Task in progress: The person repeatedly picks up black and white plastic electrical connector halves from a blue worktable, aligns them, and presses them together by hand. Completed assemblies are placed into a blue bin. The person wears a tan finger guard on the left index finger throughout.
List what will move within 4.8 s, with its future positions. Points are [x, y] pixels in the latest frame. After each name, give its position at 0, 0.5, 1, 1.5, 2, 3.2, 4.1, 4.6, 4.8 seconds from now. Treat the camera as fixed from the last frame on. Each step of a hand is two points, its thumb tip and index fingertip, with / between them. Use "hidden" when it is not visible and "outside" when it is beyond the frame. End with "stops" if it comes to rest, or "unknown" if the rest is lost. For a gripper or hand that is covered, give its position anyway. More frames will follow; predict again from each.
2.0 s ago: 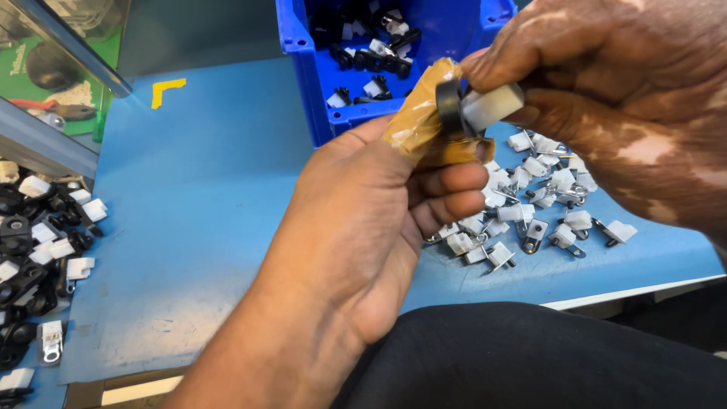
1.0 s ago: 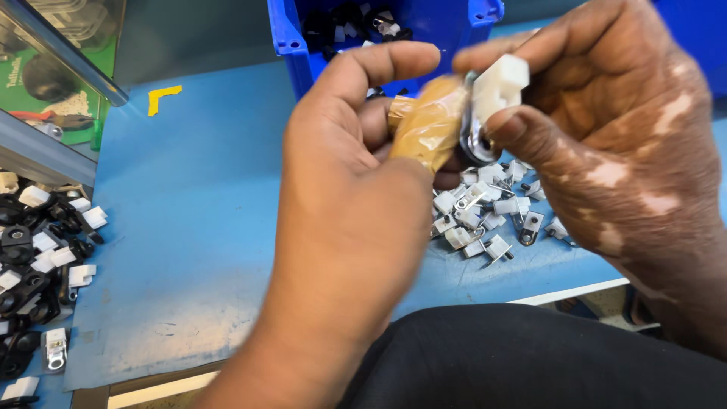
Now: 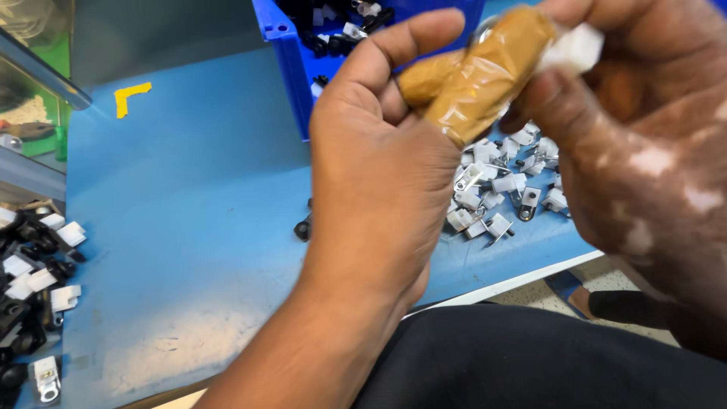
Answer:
white connector with metal tab: [571, 50] [532, 80] [501, 109] hidden hidden hidden hidden hidden hidden
black oval connector cover: [488, 34] [498, 74] [477, 83] hidden hidden hidden hidden hidden hidden
white connector with metal tab: hidden hidden hidden hidden [432, 191] [456, 124] [486, 82] [504, 89] [501, 114]
black oval connector cover: hidden hidden hidden hidden [384, 200] [458, 161] [458, 106] [467, 119] [466, 158]
left hand: [486, 70]/[456, 2] [472, 72]/[470, 39] [456, 116]/[427, 60] [389, 237]/[382, 222] [370, 188]/[374, 161] [423, 160]/[430, 113] [424, 161]/[445, 67] [445, 104]/[436, 31] [451, 114]/[432, 70]
right hand: [526, 77]/[531, 41] [519, 117]/[553, 59] [460, 160]/[478, 103] [432, 232]/[430, 197] [435, 210]/[429, 181] [466, 137]/[451, 105] [482, 107]/[522, 30] [489, 116]/[529, 64] [483, 121]/[530, 60]

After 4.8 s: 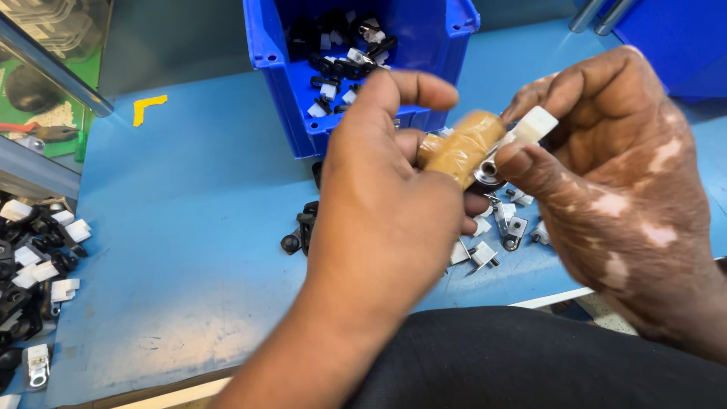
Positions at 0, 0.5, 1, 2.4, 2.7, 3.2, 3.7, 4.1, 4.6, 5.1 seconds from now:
white connector with metal tab: [525, 133] [619, 90] [588, 101] [457, 125] hidden hidden hidden hidden hidden hidden
black oval connector cover: [488, 173] [542, 107] [537, 86] [441, 120] hidden hidden hidden hidden hidden hidden
white connector with metal tab: hidden hidden hidden hidden hidden [459, 201] [475, 175] [479, 166] [488, 80] [488, 100]
black oval connector cover: hidden hidden hidden hidden hidden [448, 299] [416, 239] [438, 161] [484, 122] [459, 149]
left hand: [476, 131]/[458, 90] [486, 121]/[479, 67] [520, 74]/[517, 16] [427, 221]/[407, 203] [407, 278]/[396, 249] [424, 286]/[434, 285] [404, 231]/[414, 216] [413, 163]/[454, 178] [472, 128]/[463, 69] [465, 98]/[459, 53]
right hand: [509, 140]/[552, 85] [575, 121]/[578, 108] [547, 109]/[572, 78] [483, 173]/[491, 134] [430, 268]/[420, 223] [461, 213]/[455, 197] [482, 192]/[479, 167] [499, 186]/[500, 148] [492, 95]/[487, 70] [493, 141]/[523, 88]

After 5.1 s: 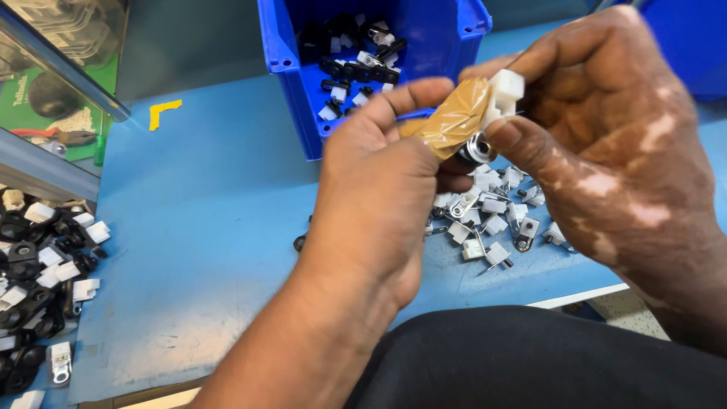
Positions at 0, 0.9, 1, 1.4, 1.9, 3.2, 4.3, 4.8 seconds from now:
white connector with metal tab: [501, 100] [567, 95] [561, 90] [526, 100] [517, 144] hidden hidden hidden
black oval connector cover: [471, 150] [510, 108] [489, 110] [478, 92] [518, 109] hidden hidden hidden
left hand: [478, 99]/[472, 52] [477, 108]/[461, 45] [466, 106]/[449, 53] [447, 122]/[431, 59] [475, 138]/[473, 86] [377, 246]/[368, 226] [413, 189]/[443, 188] [411, 168]/[446, 184]
right hand: [506, 141]/[537, 88] [513, 104]/[527, 90] [519, 96]/[523, 77] [495, 116]/[508, 79] [488, 174]/[537, 120] [472, 264]/[460, 225] [479, 177]/[476, 147] [494, 185]/[484, 151]

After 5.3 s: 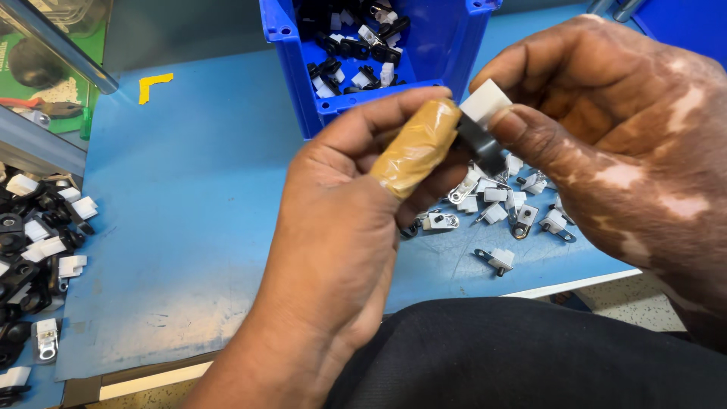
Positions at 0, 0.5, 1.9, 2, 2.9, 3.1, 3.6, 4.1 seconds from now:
white connector with metal tab: [485, 106] [501, 73] [515, 40] [522, 45] [547, 75] [591, 69] [552, 91] [506, 126]
black oval connector cover: [479, 142] [483, 107] [504, 114] [505, 114] [488, 115] [530, 103] [505, 79] [512, 86]
left hand: [431, 134]/[445, 111] [497, 95]/[487, 28] [511, 66]/outside [492, 95]/[490, 26] [469, 85]/[463, 47] [506, 79]/[484, 25] [475, 113]/[471, 43] [488, 97]/[479, 45]
right hand: [504, 119]/[496, 88] [502, 78]/[503, 44] [529, 72]/[517, 36] [528, 64]/[519, 33] [534, 118]/[560, 63] [530, 78]/[548, 73] [525, 101]/[543, 68] [484, 160]/[542, 107]

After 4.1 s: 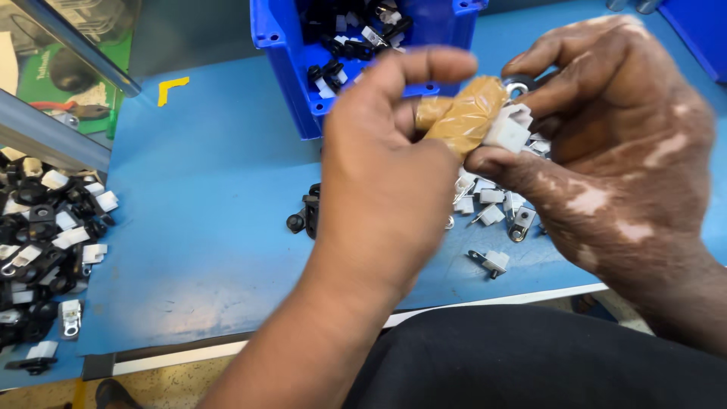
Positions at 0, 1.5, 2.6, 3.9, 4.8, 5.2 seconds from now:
white connector with metal tab: hidden [510, 197] [448, 121] [539, 61] [473, 127] [472, 117]
black oval connector cover: hidden [404, 224] [420, 143] [465, 70] [459, 114] [451, 104]
left hand: [488, 98]/[481, 45] [394, 202]/[411, 195] [405, 136]/[409, 79] [423, 63]/[412, 27] [439, 107]/[447, 23] [429, 38]/[439, 27]
right hand: [485, 162]/[545, 108] [524, 192]/[512, 191] [471, 145]/[476, 99] [502, 88]/[506, 50] [441, 141]/[486, 70] [469, 152]/[508, 106]

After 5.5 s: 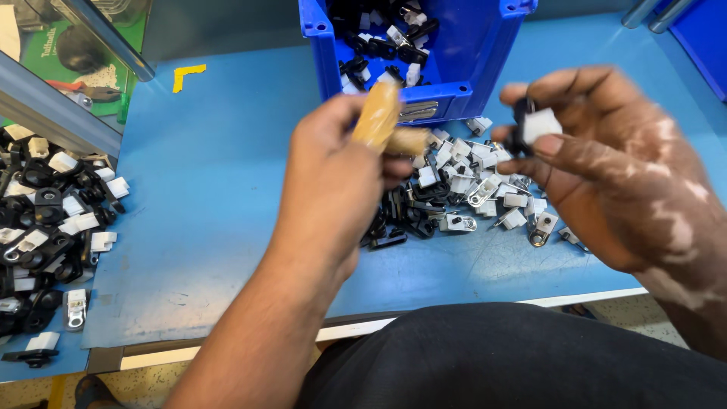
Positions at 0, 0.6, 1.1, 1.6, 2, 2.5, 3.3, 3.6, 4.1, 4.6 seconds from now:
white connector with metal tab: [540, 126] [439, 93] hidden hidden hidden hidden hidden hidden hidden hidden
white connector with metal tab: hidden hidden [463, 183] [512, 141] [523, 127] [558, 62] [582, 80] [634, 47] [640, 40] [603, 66]
black oval connector cover: hidden hidden [400, 173] [439, 176] [476, 131] [518, 71] [540, 115] [560, 109] [555, 55] [566, 12]
left hand: [387, 102]/[407, 118] [377, 172]/[368, 151] [379, 179]/[392, 142] [416, 156]/[433, 150] [448, 124]/[485, 141] [534, 114]/[522, 41] [520, 114]/[505, 64] [533, 96]/[528, 25] [497, 66]/[504, 28] [543, 66]/outside
right hand: [546, 140]/[539, 95] [446, 135]/[458, 84] [469, 196]/[455, 171] [512, 161]/[497, 136] [529, 149]/[526, 117] [549, 86]/[553, 41] [547, 105]/[591, 52] [585, 71]/[615, 46] [590, 46]/[594, 35] [562, 89]/[611, 31]

